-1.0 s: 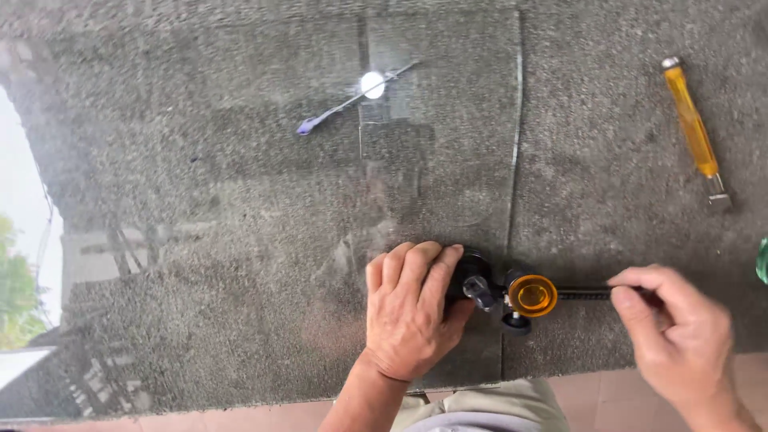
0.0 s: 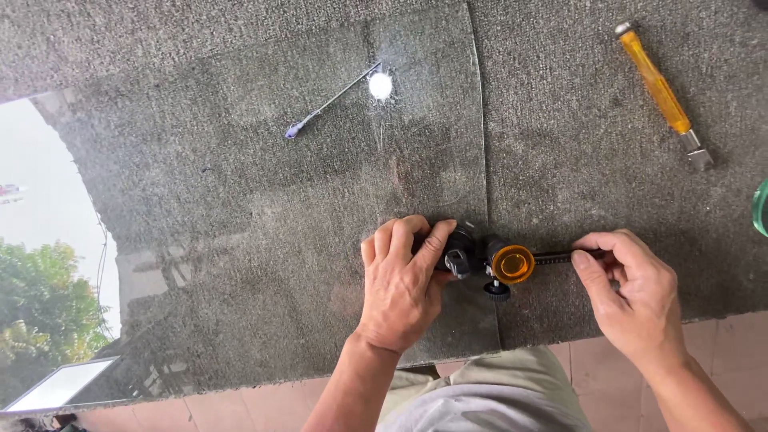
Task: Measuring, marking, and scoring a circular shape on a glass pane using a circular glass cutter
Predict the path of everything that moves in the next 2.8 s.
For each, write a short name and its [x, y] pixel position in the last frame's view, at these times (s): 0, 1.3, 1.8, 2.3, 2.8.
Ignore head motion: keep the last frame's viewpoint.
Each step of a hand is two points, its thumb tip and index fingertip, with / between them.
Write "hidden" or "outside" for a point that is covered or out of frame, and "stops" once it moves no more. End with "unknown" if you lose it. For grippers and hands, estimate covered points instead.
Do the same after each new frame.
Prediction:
black circular glass cutter with orange knob: [502, 260] [498, 259] [500, 258] [493, 267] [481, 272]
left hand: [454, 269]/[450, 222] [449, 268]/[450, 220] [444, 280]/[416, 222] [259, 178]/[200, 148] [296, 155]/[233, 131]
right hand: [578, 255]/[575, 253] [437, 256]/[473, 258] [511, 191]/[523, 187] [586, 239]/[586, 232] [589, 243]/[573, 244]

